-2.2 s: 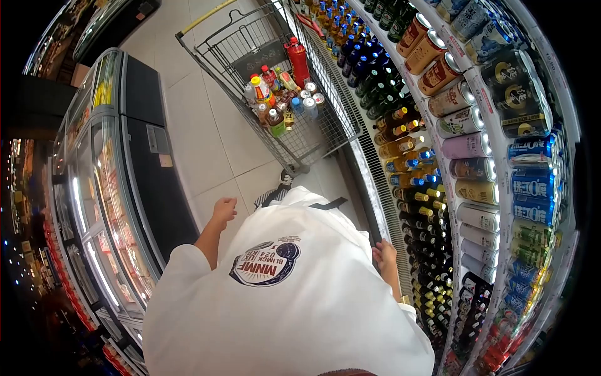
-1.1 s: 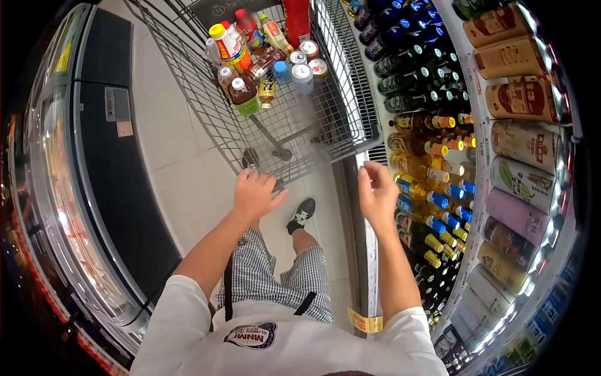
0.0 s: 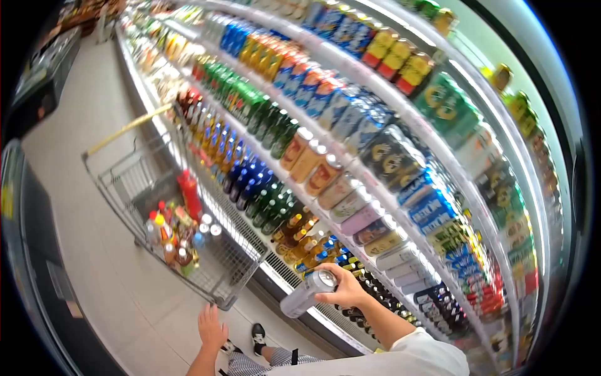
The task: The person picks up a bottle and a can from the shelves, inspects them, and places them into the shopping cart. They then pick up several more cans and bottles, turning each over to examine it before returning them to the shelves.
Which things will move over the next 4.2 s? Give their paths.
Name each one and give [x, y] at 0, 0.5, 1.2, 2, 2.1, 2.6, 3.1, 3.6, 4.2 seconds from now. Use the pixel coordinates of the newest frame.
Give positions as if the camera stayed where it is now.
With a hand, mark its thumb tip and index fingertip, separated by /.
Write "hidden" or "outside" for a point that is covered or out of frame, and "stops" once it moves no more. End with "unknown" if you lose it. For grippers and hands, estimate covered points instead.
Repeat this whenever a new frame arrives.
tall silver beer can: [308, 293] [364, 315] [425, 332] [437, 344] [440, 350] [443, 375] outside outside [481, 362]

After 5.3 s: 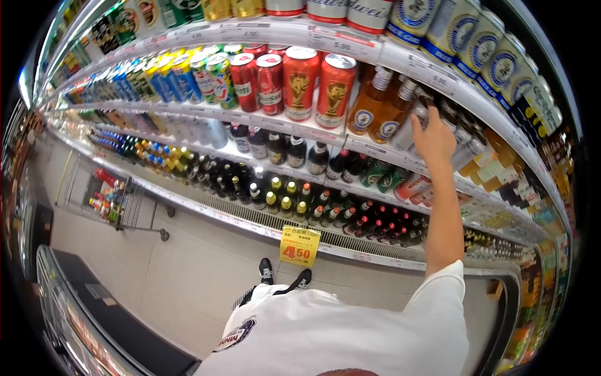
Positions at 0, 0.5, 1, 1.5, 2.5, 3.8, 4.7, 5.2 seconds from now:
left hand: [232, 331]/[229, 332] [234, 375]/[235, 372] outside/[192, 372] [166, 366]/[166, 361] [103, 328]/[106, 325] [115, 308]/[118, 309] [106, 309]/[112, 313] [98, 297]/[103, 299]
right hand: [414, 117]/[429, 106] [287, 270]/[291, 258] [225, 342]/[224, 330] [164, 316]/[166, 310] [111, 285]/[115, 284] [122, 280]/[127, 279] [92, 277]/[96, 283] [130, 254]/[137, 261]

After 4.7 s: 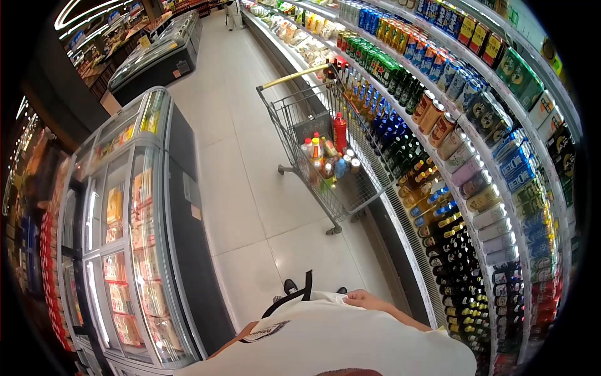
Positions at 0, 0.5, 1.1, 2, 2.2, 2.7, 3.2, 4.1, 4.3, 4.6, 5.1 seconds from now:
left hand: [282, 312]/[282, 316] [279, 288]/[279, 291] [262, 286]/[263, 289] [240, 236]/[241, 240] [246, 231]/[246, 235] [244, 208]/[243, 213] [256, 234]/[252, 237] [258, 243]/[255, 247] [264, 240]/[257, 244] stops
right hand: [347, 300]/[345, 309] [385, 288]/[383, 298] [371, 284]/[372, 291] [365, 241]/[365, 245] [365, 212]/[365, 217] [355, 187]/[355, 192] [341, 176]/[343, 181] [338, 166]/[341, 161] [338, 166]/[341, 162] [337, 166]/[339, 161] [347, 163]/[351, 160]

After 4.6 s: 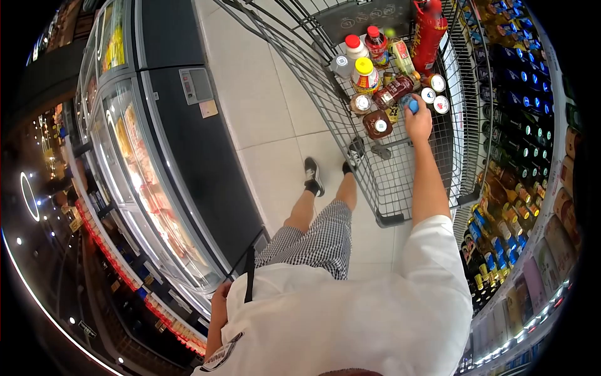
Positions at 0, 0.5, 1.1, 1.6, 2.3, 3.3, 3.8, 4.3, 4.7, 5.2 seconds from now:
clear water bottle with blue cap: [409, 104] [418, 115] [434, 151] [414, 144] [401, 125] [404, 102] stops
left hand: [239, 293]/[234, 285] [238, 287]/[232, 279] [227, 258]/[227, 254] [234, 271]/[233, 267] [234, 277]/[233, 273] [238, 280]/[235, 274] [244, 283]/[239, 275] [243, 282]/[240, 274] [241, 279]/[237, 272] [239, 275]/[238, 271]
right hand: [406, 107]/[413, 96] [424, 123]/[433, 115] [443, 179]/[454, 170] [416, 157]/[423, 148] [404, 130]/[414, 123] [390, 136]/[400, 121] [375, 137]/[388, 117] [371, 127]/[386, 110] [378, 138]/[389, 117] [431, 111]/[442, 100]

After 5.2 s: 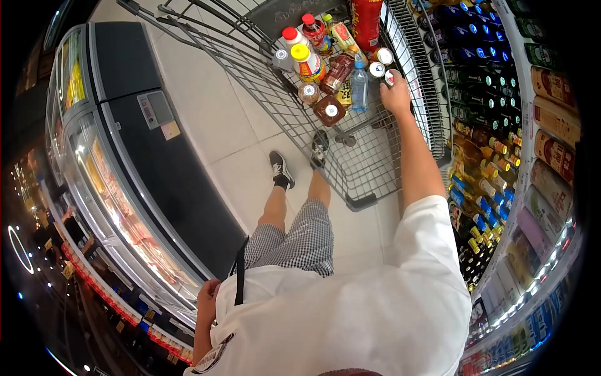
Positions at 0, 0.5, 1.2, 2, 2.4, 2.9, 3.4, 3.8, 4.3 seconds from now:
metal shopping cart with yellow handle: [329, 70] [329, 70] [312, 82] [294, 100] [293, 154] [236, 163] [124, 275] [91, 312] [129, 345]
left hand: [220, 286]/[220, 283] [216, 281]/[215, 277] [192, 209]/[189, 200] [226, 113]/[215, 98] [213, 165]/[206, 158] [169, 186]/[162, 180] [116, 273]/[109, 276] unknown
right hand: [382, 85]/[391, 71] [351, 159]/[360, 155] [325, 196]/[340, 188] [311, 214]/[321, 209] [295, 239]/[308, 235] [208, 232]/[220, 235] [150, 253]/[161, 252] [119, 267]/[129, 262] [133, 278]/[137, 271]

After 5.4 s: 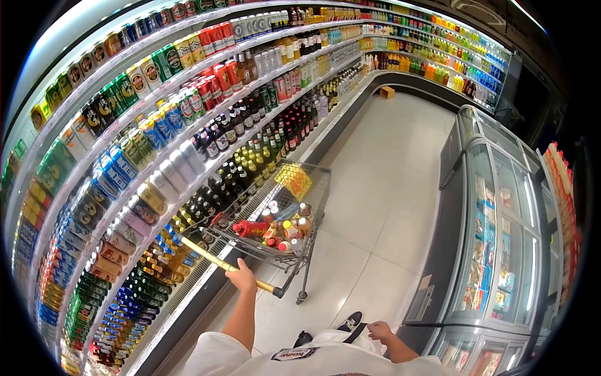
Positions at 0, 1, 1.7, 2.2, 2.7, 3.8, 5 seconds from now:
metal shopping cart with yellow handle: [272, 226] [297, 199] [305, 171] [315, 154] [327, 144] [346, 139] [352, 116]
left hand: [240, 259]/[233, 269] [263, 234]/[254, 240] [288, 203]/[281, 207] [305, 182]/[297, 186] [316, 167]/[310, 171] [334, 141]/[334, 143] [344, 122]/[339, 126]
right hand: [367, 325]/[369, 329] [401, 299]/[400, 304] [399, 247]/[401, 252] [379, 209]/[380, 213] [410, 219]/[412, 225] [427, 165]/[427, 171] [409, 128]/[412, 132]

